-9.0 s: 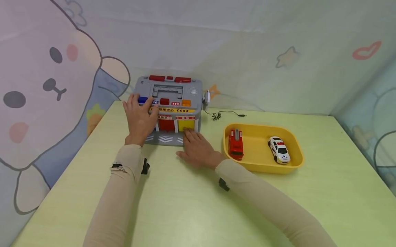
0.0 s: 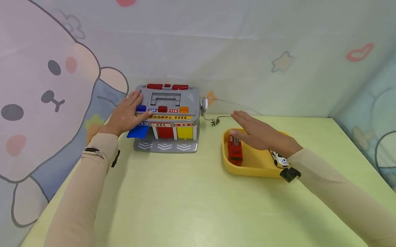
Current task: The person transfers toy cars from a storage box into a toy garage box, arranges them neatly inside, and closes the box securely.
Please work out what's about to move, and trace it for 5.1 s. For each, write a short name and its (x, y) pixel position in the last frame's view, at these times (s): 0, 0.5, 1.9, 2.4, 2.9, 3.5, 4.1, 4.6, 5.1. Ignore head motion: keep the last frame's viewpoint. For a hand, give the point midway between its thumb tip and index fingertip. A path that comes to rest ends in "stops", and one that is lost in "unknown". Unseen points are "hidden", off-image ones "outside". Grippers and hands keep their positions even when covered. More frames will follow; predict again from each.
white toy police car: (279, 158) (279, 158) (279, 158) (274, 153) stops
right hand: (228, 123) (245, 133) (260, 149) (265, 154) (264, 154) stops

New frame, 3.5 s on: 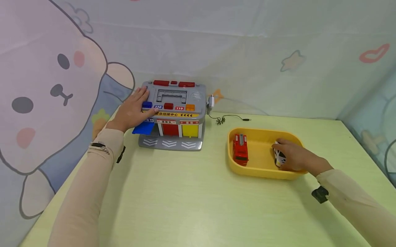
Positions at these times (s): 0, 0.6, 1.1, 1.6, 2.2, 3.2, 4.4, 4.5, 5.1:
white toy police car: (280, 155) (281, 157) (281, 156) (280, 157) (280, 158) (280, 157) (268, 147) (266, 147) (252, 148)
right hand: (268, 155) (268, 156) (268, 156) (267, 156) (266, 157) (266, 155) (254, 147) (252, 147) (238, 148)

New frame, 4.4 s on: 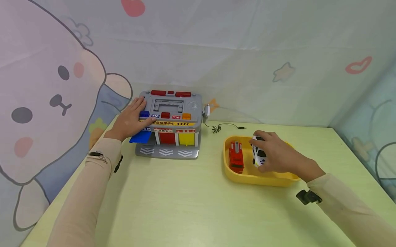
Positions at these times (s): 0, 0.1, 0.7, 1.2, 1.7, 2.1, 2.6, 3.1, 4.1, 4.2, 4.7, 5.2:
white toy police car: (259, 152) (257, 153) (243, 154) (231, 154) (217, 156) (205, 160) (196, 163) (187, 164) (170, 162) (169, 162) (161, 161) (157, 159)
right hand: (248, 153) (247, 154) (233, 154) (222, 154) (210, 156) (200, 162) (191, 165) (182, 166) (167, 165) (166, 165) (159, 165) (155, 163)

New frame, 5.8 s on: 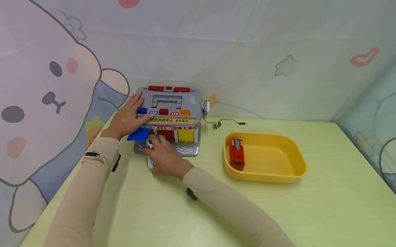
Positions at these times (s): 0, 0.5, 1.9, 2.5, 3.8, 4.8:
white toy police car: (151, 154) (148, 153) (140, 152) (139, 152) (140, 149) (143, 145)
right hand: (149, 157) (146, 156) (139, 155) (139, 154) (140, 149) (144, 148)

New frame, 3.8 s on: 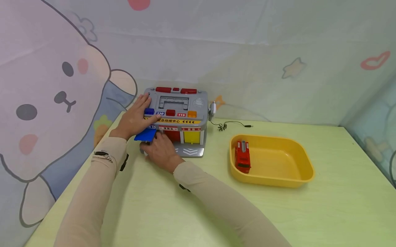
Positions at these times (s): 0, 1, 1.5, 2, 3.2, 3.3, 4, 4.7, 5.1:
right hand: (146, 149) (150, 148) (148, 151) (147, 154) (150, 151) (151, 151) (151, 150) (154, 153) (155, 153)

